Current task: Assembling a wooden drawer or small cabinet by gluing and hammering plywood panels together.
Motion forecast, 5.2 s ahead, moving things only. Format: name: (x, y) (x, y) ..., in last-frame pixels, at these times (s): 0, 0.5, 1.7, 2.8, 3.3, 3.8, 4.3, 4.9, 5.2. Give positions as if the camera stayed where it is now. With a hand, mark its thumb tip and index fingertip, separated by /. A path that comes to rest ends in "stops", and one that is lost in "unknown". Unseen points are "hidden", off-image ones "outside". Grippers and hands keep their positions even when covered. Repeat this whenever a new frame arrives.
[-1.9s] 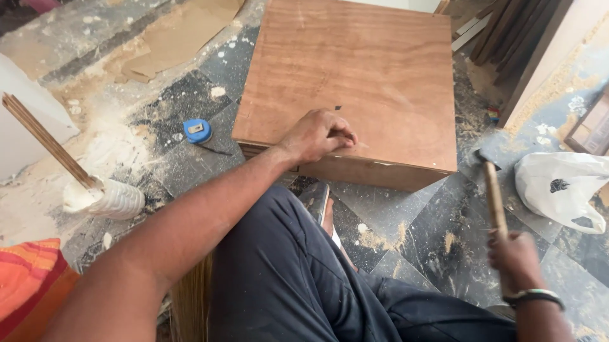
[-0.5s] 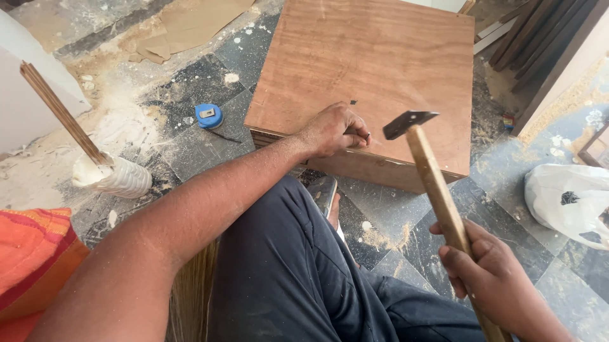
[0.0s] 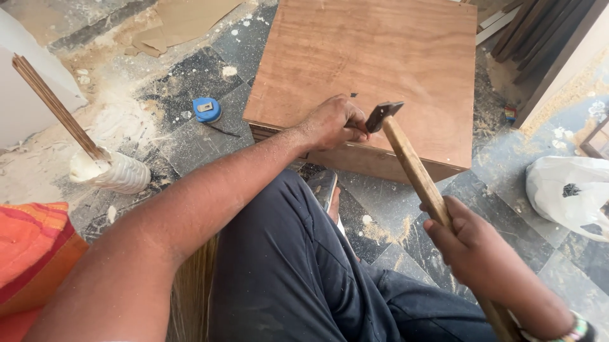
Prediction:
wooden-handled hammer: (430, 195) (428, 193) (446, 162) (427, 192) (436, 188) (438, 188) (430, 193) (444, 184) (529, 160)
left hand: (363, 140)/(364, 136) (362, 140)/(363, 137) (359, 150)/(359, 93) (359, 150)/(358, 94) stops
right hand: (430, 223)/(440, 225) (431, 219)/(439, 220) (452, 197)/(454, 181) (441, 216)/(445, 200) (444, 222)/(455, 213) (440, 208)/(444, 211) (436, 206)/(446, 211) (437, 206)/(446, 210) (459, 195)/(457, 189)

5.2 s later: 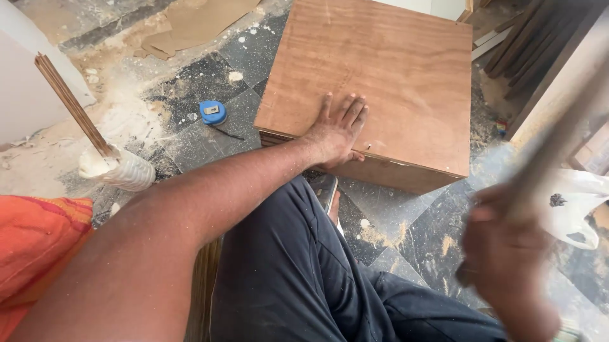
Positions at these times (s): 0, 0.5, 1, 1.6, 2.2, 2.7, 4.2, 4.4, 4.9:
wooden-handled hammer: (538, 171) (573, 186) (593, 200) (436, 184) (437, 208) (443, 200) (447, 195) (434, 228) (472, 248)
right hand: (470, 203)/(467, 197) (518, 193)/(510, 191) (538, 198)/(525, 197) (460, 220)/(460, 228) (433, 233)/(444, 238) (444, 224)/(447, 228) (447, 213)/(449, 201) (439, 218)/(441, 205) (468, 257)/(469, 239)

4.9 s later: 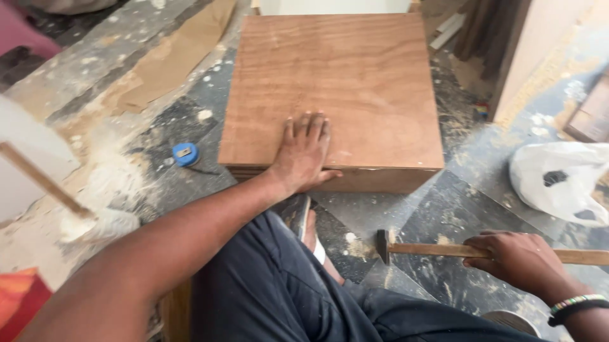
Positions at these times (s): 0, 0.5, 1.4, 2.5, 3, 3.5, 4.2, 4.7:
wooden-handled hammer: (466, 251) (467, 254) (452, 263) stops
small metal nail: hidden hidden hidden hidden hidden hidden (402, 217) (348, 192)
left hand: (342, 177)/(325, 119) (341, 172)/(328, 128) (233, 97)/(243, 125) (240, 170)/(220, 138) (239, 171)/(233, 152) (216, 162)/(219, 149) (394, 207)/(390, 204) (349, 178)/(353, 176)
right hand: (463, 261)/(464, 240) (478, 270)/(476, 249) (581, 192)/(585, 203) unknown

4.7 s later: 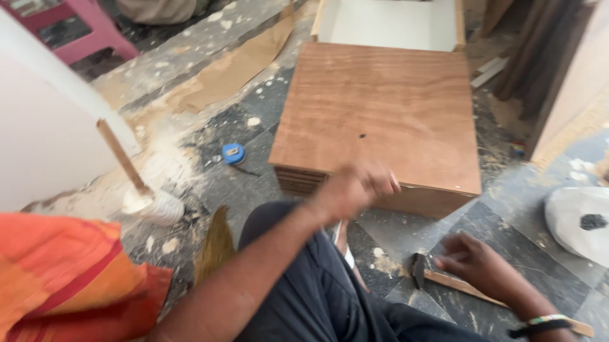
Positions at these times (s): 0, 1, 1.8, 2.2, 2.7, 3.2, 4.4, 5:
wooden-handled hammer: (476, 292) (476, 253) (367, 182) (352, 177) (359, 181) (365, 180) (407, 209) (360, 190)
small metal nail: (384, 204) (291, 150) (293, 153) (294, 154) (296, 156) (294, 158) stops
left hand: (391, 189)/(394, 188) (297, 158)/(298, 155) (299, 160)/(298, 157) (300, 161)/(300, 157) (301, 164)/(300, 158) (299, 163)/(298, 156) (285, 168)/(279, 141) (285, 171)/(279, 144)
right hand: (437, 263)/(446, 249) (489, 284)/(494, 274) (368, 205)/(375, 203) (359, 189)/(370, 193) (362, 205)/(368, 199) (370, 207)/(378, 209) (414, 243)/(409, 232) (363, 210)/(376, 202)

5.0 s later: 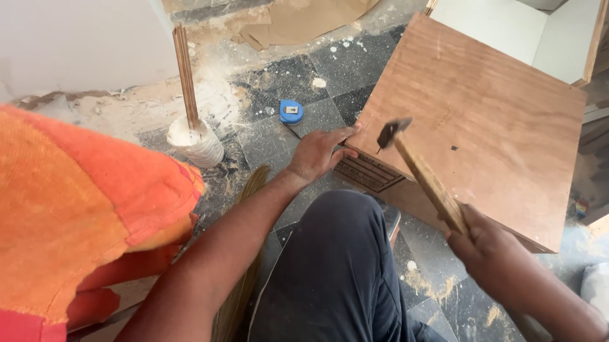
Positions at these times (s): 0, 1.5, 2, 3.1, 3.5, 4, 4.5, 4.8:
wooden-handled hammer: (447, 207) (455, 182) (462, 173) (423, 237) (405, 229) (447, 255) (512, 157) (463, 195)
left hand: (355, 157)/(357, 127) (357, 154)/(353, 127) (358, 153)/(354, 125) (385, 114)/(371, 124) (381, 116)/(368, 113) (384, 116)/(358, 122) (369, 98)/(363, 140) (370, 99)/(366, 127)
right hand: (450, 230)/(465, 226) (463, 230)/(465, 222) (442, 229)/(450, 229) (416, 239)/(421, 227) (401, 224)/(407, 209) (456, 270)/(456, 282) (485, 204)/(486, 207) (474, 223)/(493, 238)

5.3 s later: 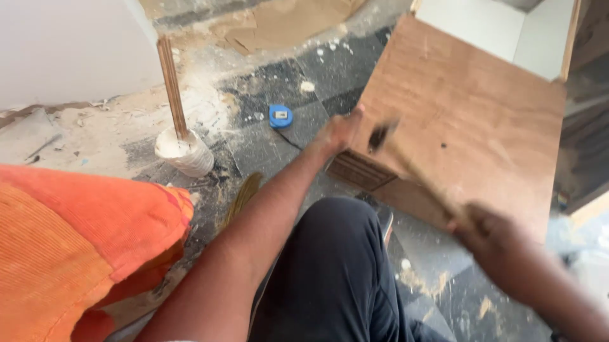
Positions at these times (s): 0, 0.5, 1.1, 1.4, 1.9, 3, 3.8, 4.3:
wooden-handled hammer: (445, 204) (469, 189) (587, 160) (449, 197) (453, 177) (427, 205) (531, 341) outside
plywood drawer box: (457, 133) (457, 133) (457, 133) (457, 133) (457, 133) (457, 133) (486, 146) outside
left hand: (360, 103)/(356, 122) (360, 107)/(351, 123) (361, 104)/(355, 126) (357, 106)/(349, 122) (357, 105)/(354, 116) (359, 104)/(349, 119) (360, 170)/(343, 158) (518, 82)/(481, 92)
right hand: (447, 223)/(453, 221) (470, 216)/(474, 225) (513, 198)/(508, 196) (449, 220)/(456, 228) (454, 210)/(464, 218) (446, 221)/(456, 226) outside outside

